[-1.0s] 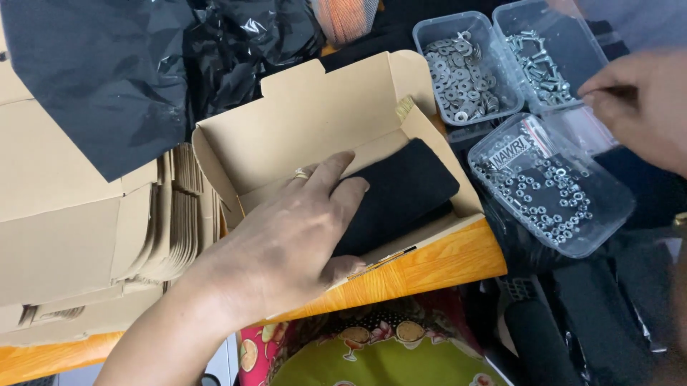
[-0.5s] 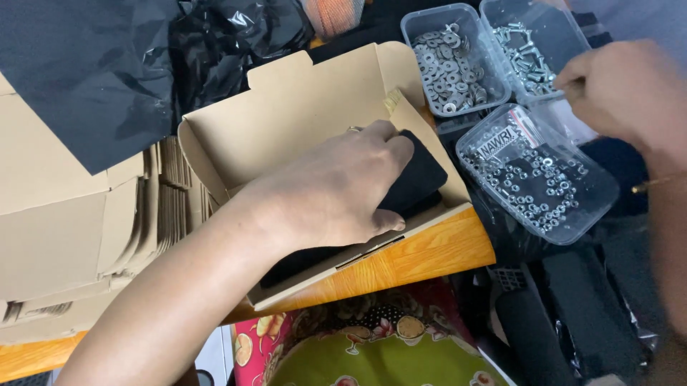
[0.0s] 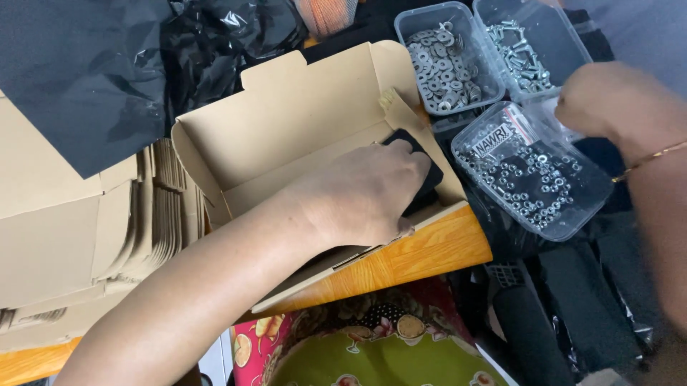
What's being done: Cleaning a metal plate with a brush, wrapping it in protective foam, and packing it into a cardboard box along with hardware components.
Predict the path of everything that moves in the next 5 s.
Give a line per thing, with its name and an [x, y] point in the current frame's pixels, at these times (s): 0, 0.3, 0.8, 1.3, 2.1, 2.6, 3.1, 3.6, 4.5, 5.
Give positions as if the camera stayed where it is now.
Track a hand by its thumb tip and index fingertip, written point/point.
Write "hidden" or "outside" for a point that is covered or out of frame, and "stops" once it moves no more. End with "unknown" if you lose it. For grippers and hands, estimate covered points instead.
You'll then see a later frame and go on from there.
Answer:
small clear zip bag: hidden hidden hidden hidden hidden hidden [548, 107] [543, 109] [480, 117] [444, 127]
left hand: [412, 233]/[406, 193] [414, 239]/[413, 200] [412, 252]/[412, 205] [413, 252]/[414, 207] [412, 248]/[413, 207] [412, 255]/[414, 211] [412, 259]/[413, 212] [413, 259]/[414, 211] [444, 181]/[428, 149] [405, 138]/[382, 153]
right hand: [569, 105]/[587, 117] [529, 111]/[573, 129] [555, 116]/[577, 127] [549, 123]/[574, 131] [582, 124]/[580, 132] [569, 120]/[574, 130] [566, 120]/[573, 130] [567, 114]/[574, 125] [512, 105]/[528, 69] [481, 109]/[503, 100]

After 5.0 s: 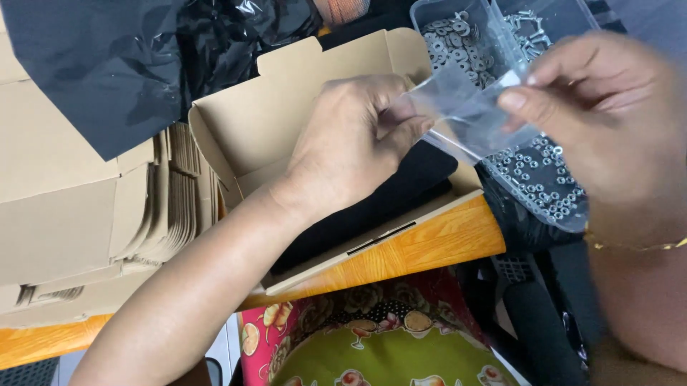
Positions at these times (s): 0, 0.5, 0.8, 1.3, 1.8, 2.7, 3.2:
small clear zip bag: [464, 110] [396, 86] [381, 92] [367, 98] [355, 107] [340, 51] [326, 78]
left hand: [423, 121]/[401, 135] [389, 114]/[380, 129] [374, 113]/[368, 128] [368, 117]/[360, 131] [361, 124]/[354, 137] [313, 85]/[264, 38] [325, 126]/[321, 106]
right hand: [501, 93]/[525, 83] [595, 50]/[607, 56] [527, 154]/[534, 154] [518, 137]/[526, 144] [516, 122]/[529, 105] [366, 87]/[386, 107] [339, 100]/[351, 118]

